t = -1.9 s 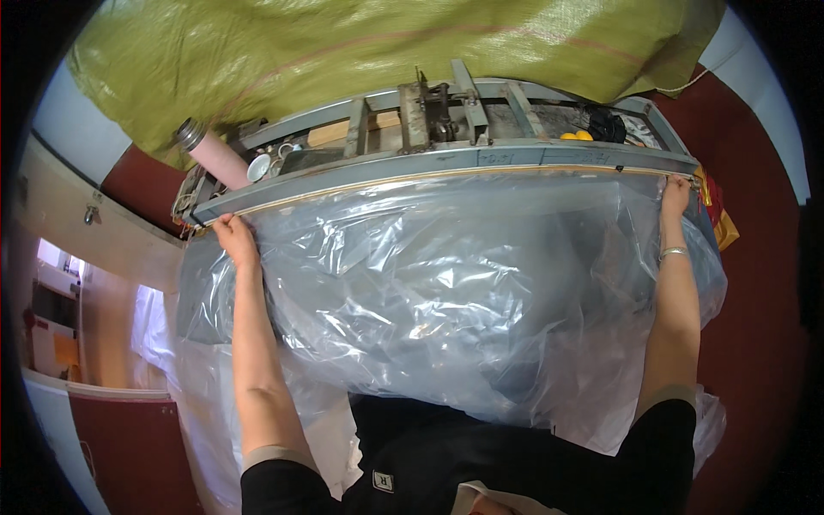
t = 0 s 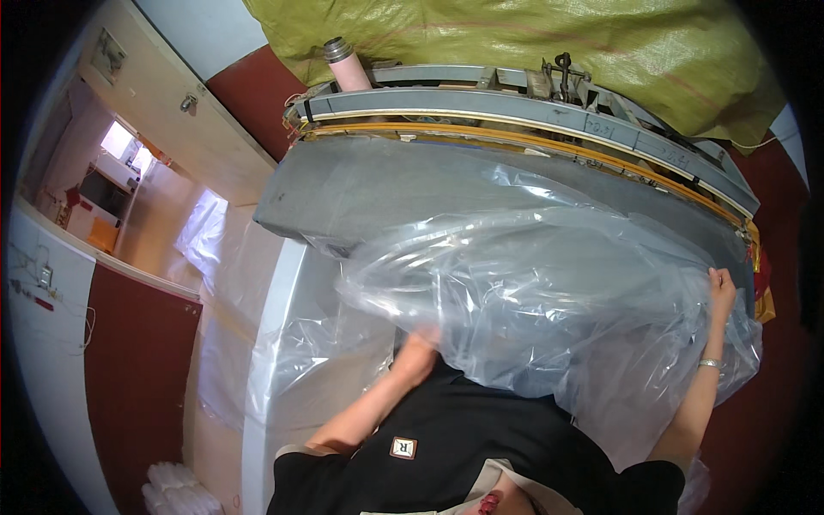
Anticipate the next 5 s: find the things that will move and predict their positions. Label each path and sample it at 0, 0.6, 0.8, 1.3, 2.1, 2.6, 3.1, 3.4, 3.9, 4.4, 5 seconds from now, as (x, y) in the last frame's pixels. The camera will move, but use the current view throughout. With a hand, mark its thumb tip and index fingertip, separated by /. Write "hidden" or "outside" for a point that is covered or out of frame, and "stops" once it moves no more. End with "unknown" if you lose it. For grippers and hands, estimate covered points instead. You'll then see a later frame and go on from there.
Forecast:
large clear plastic bag: (534, 309) (504, 265) (524, 284) (523, 307) (544, 326) (553, 324) (527, 277) (531, 268) (526, 268) (531, 269) (598, 321)
left hand: (432, 322)/(436, 311) (252, 89)/(240, 96) (388, 222)/(392, 195) (384, 185)/(383, 184) (443, 169)/(441, 166) (451, 164)/(447, 160) (348, 137)/(347, 142) (356, 125)/(355, 133) (350, 124)/(348, 129) (336, 148)/(330, 144) (314, 173)/(316, 174)
right hand: (716, 271)/(718, 281) (720, 277)/(720, 285) (735, 311)/(735, 320) (737, 339)/(737, 348) (725, 409)/(723, 419) (748, 379)/(743, 383) (729, 228)/(729, 232) (726, 214)/(726, 221) (731, 222)/(730, 224) (674, 333)/(680, 336) (638, 350)/(649, 339)

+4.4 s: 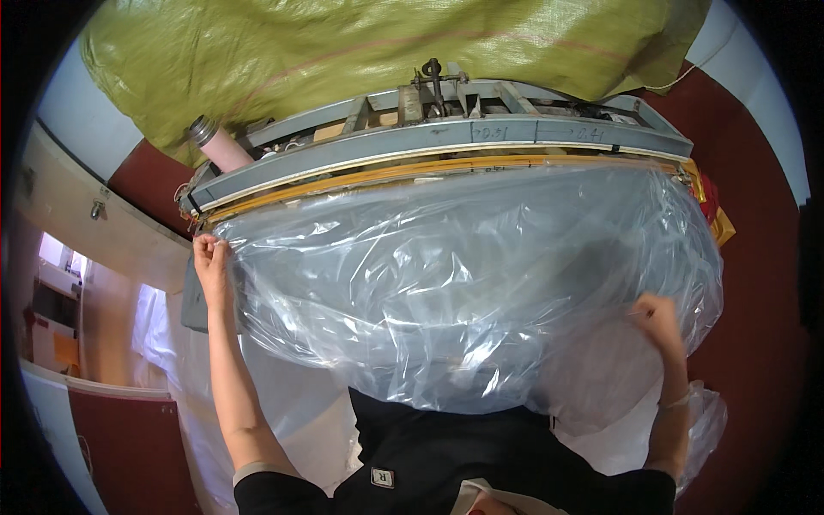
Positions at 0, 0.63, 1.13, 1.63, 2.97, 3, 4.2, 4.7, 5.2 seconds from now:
large clear plastic bag: (463, 283) (548, 313) (668, 434) (560, 424) (560, 424) (560, 424) hidden hidden hidden
large clear plastic bag: hidden (270, 398) (270, 398) (270, 398) (248, 440) (253, 445) (367, 398) (336, 435) (451, 391)
left hand: (225, 240)/(218, 238) (217, 268)/(219, 267) (193, 326)/(193, 325) (245, 370)/(241, 360) (385, 433)/(388, 429) (398, 440)/(402, 436) (273, 334)/(263, 326) (102, 286)/(113, 270) (330, 376)/(332, 364)
right hand: (631, 310)/(639, 310) (600, 323)/(608, 309) unknown

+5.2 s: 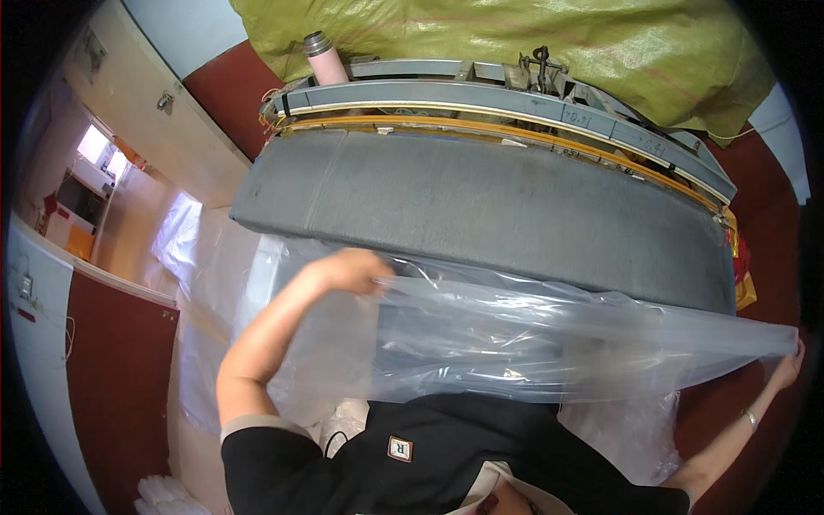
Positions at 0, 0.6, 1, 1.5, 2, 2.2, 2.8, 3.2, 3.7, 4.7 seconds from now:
large clear plastic bag: (489, 335) (451, 244) (496, 229) (486, 239) (372, 281) (312, 302) (298, 315) (292, 341) (551, 247) (602, 283)
left hand: (374, 294)/(379, 283) (306, 158)/(299, 155) (296, 164)/(287, 153) (248, 171)/(245, 176) (229, 328)/(216, 329) (240, 421)/(231, 431) (177, 351)/(183, 350) (281, 140)/(287, 126) outside/(384, 9) (546, 183)/(538, 186)
right hand: (793, 337)/(795, 336) (709, 286)/(711, 275) (700, 232)/(706, 219) (701, 271)/(716, 264) (722, 227)/(729, 218) (697, 201)/(708, 193) (616, 147)/(612, 133) (328, 315)/(319, 276) (726, 230)/(725, 221) (718, 285)/(716, 297)

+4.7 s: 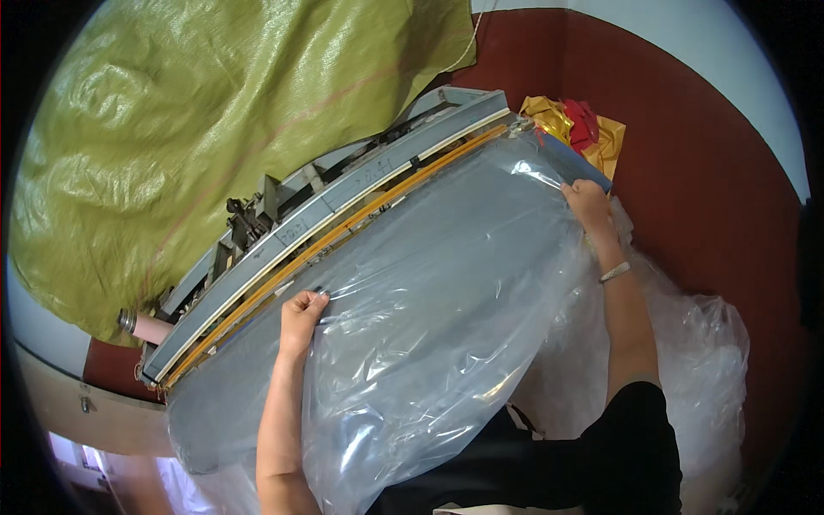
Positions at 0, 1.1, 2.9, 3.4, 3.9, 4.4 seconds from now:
large clear plastic bag: (438, 328) (420, 335) (350, 391) (346, 361) (341, 354) (322, 378)
left hand: (327, 299)/(325, 306) (315, 368)/(320, 360) (201, 382)/(198, 383) (175, 394)/(181, 400) (171, 383)/(175, 390) (171, 388)/(172, 389)
right hand: (564, 185)/(574, 195) (536, 153)/(538, 156) (629, 134)/(630, 129) (514, 132)/(517, 133) (513, 128)/(518, 127) (510, 119)/(516, 113)

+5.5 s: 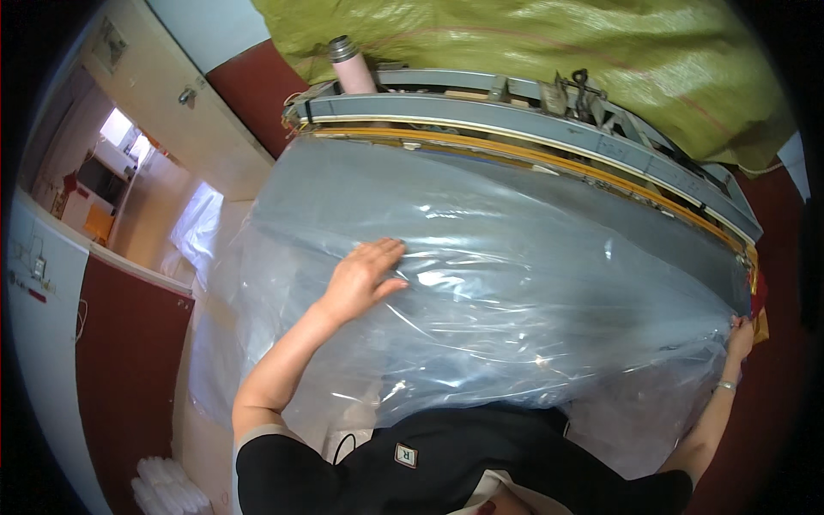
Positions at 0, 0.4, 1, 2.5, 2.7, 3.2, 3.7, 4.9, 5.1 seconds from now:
large clear plastic bag: (476, 296) (489, 301) (516, 289) (467, 262) (452, 272) (490, 305) (516, 313) (531, 280) (531, 281)
left hand: (400, 281)/(398, 243) (415, 209)/(410, 188) (388, 141)/(388, 142) (299, 147)/(293, 144) (300, 179)/(284, 156) (447, 271)/(445, 225) (467, 200)/(457, 195) (375, 137)/(375, 136) (397, 149)/(391, 152)
right hand: (737, 316)/(740, 322) (749, 344)/(751, 348) (772, 328)/(769, 327) (519, 162)/(528, 154) (548, 220)/(555, 223) (732, 332)/(732, 339) (757, 345)/(755, 344) (723, 236)/(723, 239) (727, 248)/(726, 251)

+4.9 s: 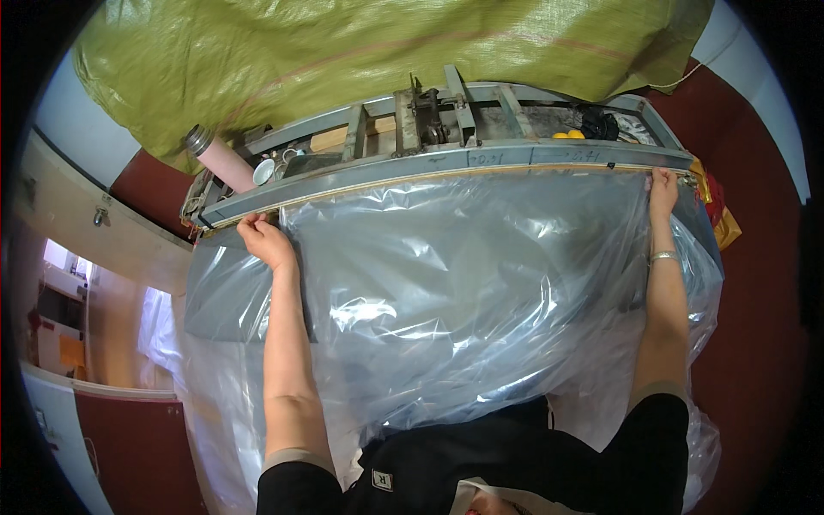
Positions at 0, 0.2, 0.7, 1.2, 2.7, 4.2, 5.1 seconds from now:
large clear plastic bag: (451, 303) (451, 304) (494, 358) (463, 374) (374, 353) (447, 321) (473, 286)
left hand: (259, 217)/(259, 216) (281, 222)/(278, 226) (477, 243)/(476, 248) (449, 273)/(440, 268) (115, 312)/(111, 315) (340, 232)/(334, 222) (260, 206)/(260, 217)
right hand: (654, 167)/(656, 170) (662, 178)/(663, 181) (736, 242)/(742, 234) (474, 270)/(463, 251) (677, 206)/(673, 209) (738, 274)/(735, 268) (662, 167)/(663, 173)

